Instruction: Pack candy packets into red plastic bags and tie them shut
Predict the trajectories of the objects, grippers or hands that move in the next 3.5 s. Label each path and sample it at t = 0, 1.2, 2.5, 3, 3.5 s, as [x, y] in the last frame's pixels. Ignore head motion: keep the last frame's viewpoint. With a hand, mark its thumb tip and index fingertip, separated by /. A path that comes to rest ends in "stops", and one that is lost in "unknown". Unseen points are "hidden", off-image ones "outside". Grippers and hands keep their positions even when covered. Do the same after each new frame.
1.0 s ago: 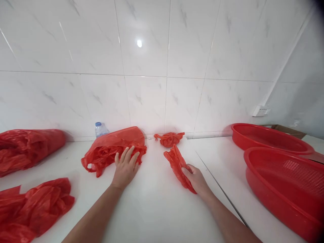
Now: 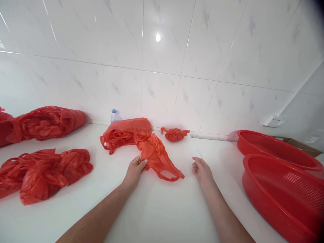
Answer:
red plastic bag: [159, 158] [169, 169] [168, 174] [168, 186] [168, 177]
left hand: [149, 160]/[147, 162] [145, 166]/[146, 164] [143, 154]/[145, 158] [160, 184]/[167, 176] [155, 181]/[161, 167]
right hand: [193, 159]/[193, 159] [195, 156]/[190, 159] [183, 169]/[180, 170] [172, 191]/[170, 178] [183, 172]/[181, 163]

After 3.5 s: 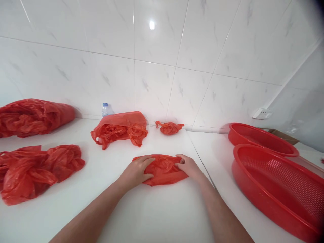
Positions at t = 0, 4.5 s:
red plastic bag: [163, 169] [165, 178]
left hand: [150, 174]/[156, 159] [140, 173]/[143, 162]
right hand: [177, 163]/[176, 155] [237, 170]/[232, 166]

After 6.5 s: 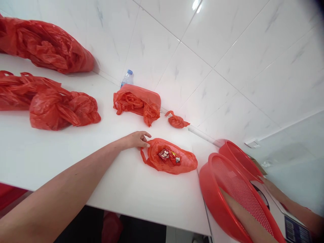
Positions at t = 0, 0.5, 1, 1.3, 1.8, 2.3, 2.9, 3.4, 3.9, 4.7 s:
red plastic bag: [170, 157] [170, 158] [170, 158] [169, 157] [169, 158] [168, 157] [169, 157] [166, 155] [183, 139] [171, 149]
handful of candy packets: [170, 156] [170, 156] [170, 156] [170, 156] [170, 156] [170, 156] [170, 156] [170, 156] [183, 148] [166, 152]
handful of candy packets: hidden hidden hidden [193, 152] [163, 152] [163, 152] [163, 152] [163, 152] hidden hidden
left hand: [150, 146]/[151, 139] [151, 145]/[151, 138] [150, 146]/[151, 139] [150, 146]/[151, 139] [151, 147]/[152, 139] [151, 145]/[151, 138] [150, 145]/[151, 138] [152, 135]/[150, 130] [195, 108]/[194, 91] [145, 148]/[150, 134]

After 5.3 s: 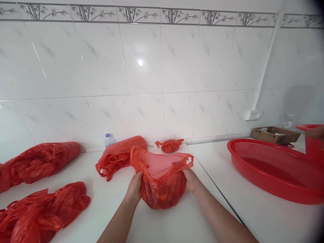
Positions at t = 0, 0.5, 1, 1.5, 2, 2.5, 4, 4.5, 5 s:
red plastic bag: [162, 179] [163, 180] [167, 181] [164, 189] [164, 198] [170, 196] [173, 193] stops
left hand: [147, 170]/[148, 167] [147, 168]/[150, 167] [151, 172]/[154, 171] [152, 173]/[153, 176] [159, 176]/[157, 177] [166, 182]/[157, 164] [162, 181]/[163, 184] stops
right hand: [176, 167]/[174, 166] [176, 174]/[170, 169] [182, 160]/[178, 166] [174, 164]/[171, 181] [159, 184]/[157, 174] [169, 168]/[171, 174] [174, 177]/[172, 177] [175, 174]/[173, 175] [177, 168]/[175, 170]

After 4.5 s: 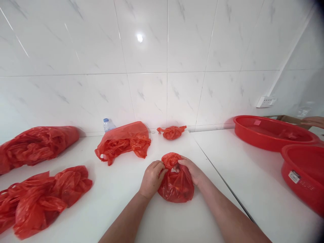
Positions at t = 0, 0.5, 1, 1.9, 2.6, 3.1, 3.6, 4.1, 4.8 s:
red plastic bag: [176, 180] [175, 178] [168, 168] [168, 173] [114, 179] [66, 184] stops
red plastic bag: hidden hidden hidden [139, 149] [139, 149] [139, 149] [142, 147] [164, 155] [175, 157]
left hand: [165, 169]/[166, 172] [164, 168]/[165, 172] [149, 160]/[149, 165] [170, 184]/[165, 160] unknown
right hand: [178, 162]/[175, 162] [180, 156]/[178, 158] [190, 153]/[194, 153] [170, 171]/[166, 165] [172, 164]/[170, 162] [172, 166]/[169, 164] [171, 166]/[168, 164] [169, 161]/[168, 154] [192, 150]/[191, 151]

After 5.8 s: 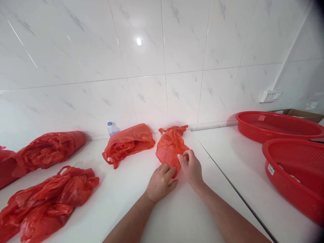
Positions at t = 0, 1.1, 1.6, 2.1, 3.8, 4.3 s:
red plastic bag: [171, 151] [163, 164] [173, 171] [171, 174] [171, 178] [172, 182]
left hand: [173, 179]/[176, 173] [158, 174]/[155, 169] [160, 169]/[157, 173] [160, 178]/[156, 169] [176, 187]/[175, 183] [177, 183]/[179, 185]
right hand: [178, 156]/[182, 157] [193, 154]/[194, 153] [167, 172]/[166, 177] [177, 175]/[179, 173] [180, 164]/[175, 166] [175, 171]/[172, 164]

